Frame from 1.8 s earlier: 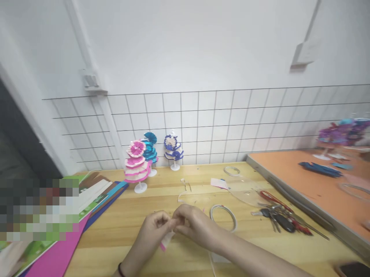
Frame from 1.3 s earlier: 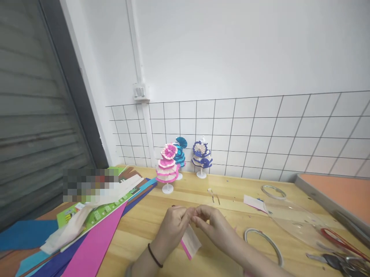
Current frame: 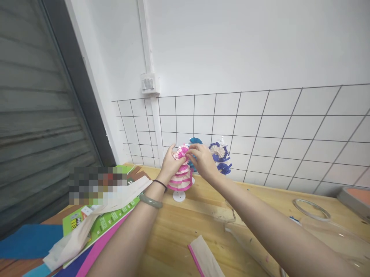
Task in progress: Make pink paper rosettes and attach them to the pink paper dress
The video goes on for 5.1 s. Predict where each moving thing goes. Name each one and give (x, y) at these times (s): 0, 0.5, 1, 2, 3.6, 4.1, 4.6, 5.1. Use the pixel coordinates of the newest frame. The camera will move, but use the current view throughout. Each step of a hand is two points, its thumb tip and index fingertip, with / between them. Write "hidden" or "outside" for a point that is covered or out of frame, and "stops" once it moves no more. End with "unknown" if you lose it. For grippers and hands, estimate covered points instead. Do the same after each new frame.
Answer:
left hand: (186, 157)/(176, 144) (187, 157)/(177, 145) (187, 158)/(177, 145) (187, 158)/(177, 145) (194, 157)/(179, 143) (192, 157)/(180, 144) (192, 158)/(183, 146) (188, 158)/(184, 147)
right hand: (187, 155)/(186, 155) (189, 157)/(186, 157) (192, 158)/(185, 155) (197, 158)/(190, 155) outside outside (281, 190)/(281, 197) (196, 160)/(194, 163)

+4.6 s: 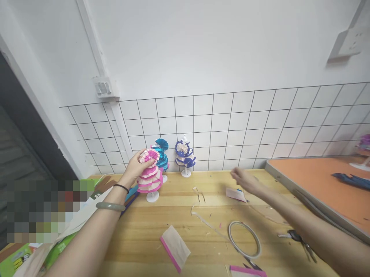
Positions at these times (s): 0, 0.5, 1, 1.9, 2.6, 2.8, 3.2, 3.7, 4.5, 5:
left hand: (156, 160)/(148, 149) (152, 161)/(148, 150) (152, 161)/(149, 153) (151, 161)/(145, 150) (151, 161)/(145, 149) (150, 160)/(145, 149) (152, 160)/(146, 149) (150, 159)/(146, 150) (146, 157)/(144, 150) (139, 155)/(136, 148)
right hand: (226, 172)/(226, 178) (158, 161)/(157, 164) (153, 159)/(151, 162) (153, 162)/(149, 159) (154, 163)/(150, 160) (154, 164)/(149, 160) (155, 162)/(152, 159) (152, 163)/(149, 159) (155, 165)/(153, 160) (181, 177)/(185, 184)

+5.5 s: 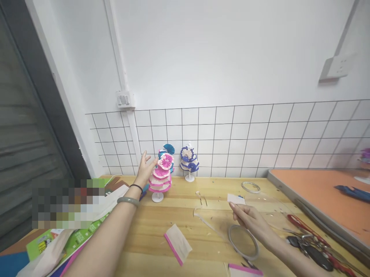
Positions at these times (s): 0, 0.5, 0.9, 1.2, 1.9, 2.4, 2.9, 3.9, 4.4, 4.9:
pink and white paper dress on stand: (161, 177) (193, 207) (192, 206) (185, 191) (157, 178) (154, 178) (157, 177) stops
left hand: (157, 158)/(146, 150) (170, 184)/(166, 172) (174, 199)/(175, 204) (168, 195)/(171, 200) (158, 193)/(161, 193) (158, 193)/(162, 193) (158, 192)/(160, 195) (159, 194)/(161, 194) (160, 196)/(160, 191) (157, 206)/(154, 195)
right hand: (230, 203)/(237, 222) (242, 211)/(249, 230) (221, 217)/(222, 218) (218, 203)/(217, 203) (166, 179)/(167, 184) (157, 173)/(162, 180) (184, 195)/(187, 198) unknown

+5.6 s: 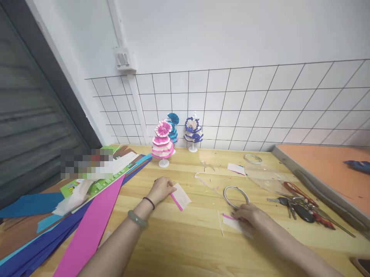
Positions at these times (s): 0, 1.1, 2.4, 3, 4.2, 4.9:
cream paper piece with pink edge: hidden (189, 194) (190, 198) (190, 202) (196, 213) (196, 213)
left hand: (176, 189)/(173, 187) (178, 189)/(175, 177) (180, 187)/(179, 182) (187, 197)/(186, 186) (183, 194)/(179, 179) (185, 195)/(179, 178)

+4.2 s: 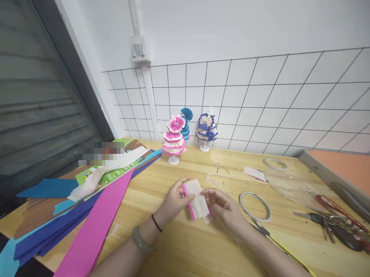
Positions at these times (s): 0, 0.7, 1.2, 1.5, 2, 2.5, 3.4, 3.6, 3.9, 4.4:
cream paper piece with pink edge: (195, 199) (199, 198) (201, 199) (201, 198) (200, 194) (200, 195) (187, 185) stops
cream paper piece with pink edge: (209, 216) (209, 216) (209, 216) (209, 216) (209, 216) (209, 216) (203, 207) (202, 208) (201, 202) (205, 198)
left hand: (195, 195)/(190, 179) (198, 197)/(190, 177) (197, 199)/(190, 177) (197, 200)/(193, 179) (199, 202)/(200, 192) (198, 200)/(199, 194) (189, 188)/(186, 177) (187, 187)/(183, 176) stops
right hand: (207, 201)/(201, 194) (205, 200)/(201, 190) (204, 202)/(201, 193) (204, 200)/(201, 192) (205, 200)/(199, 195) (207, 200)/(199, 196) (209, 208)/(203, 196) (209, 207)/(202, 195) (208, 207)/(203, 194) (205, 199)/(204, 186)

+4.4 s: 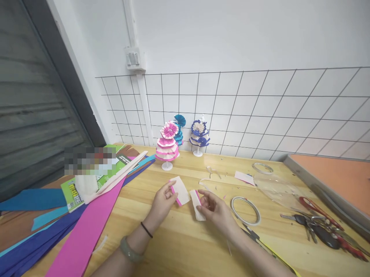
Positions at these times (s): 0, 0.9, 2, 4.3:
cream paper piece with pink edge: (179, 191) (188, 204) (189, 200) (237, 183)
cream paper piece with pink edge: (198, 205) (193, 211) (192, 209) (242, 185)
long cream crepe paper strip: (107, 181) (107, 181) (107, 181) (82, 162)
left hand: (180, 193)/(177, 181) (191, 206)/(190, 206) (191, 205)/(191, 203) (43, 178)/(53, 177)
right hand: (198, 206)/(196, 193) (197, 202)/(193, 201) (195, 205)/(194, 211) (218, 234)/(205, 225)

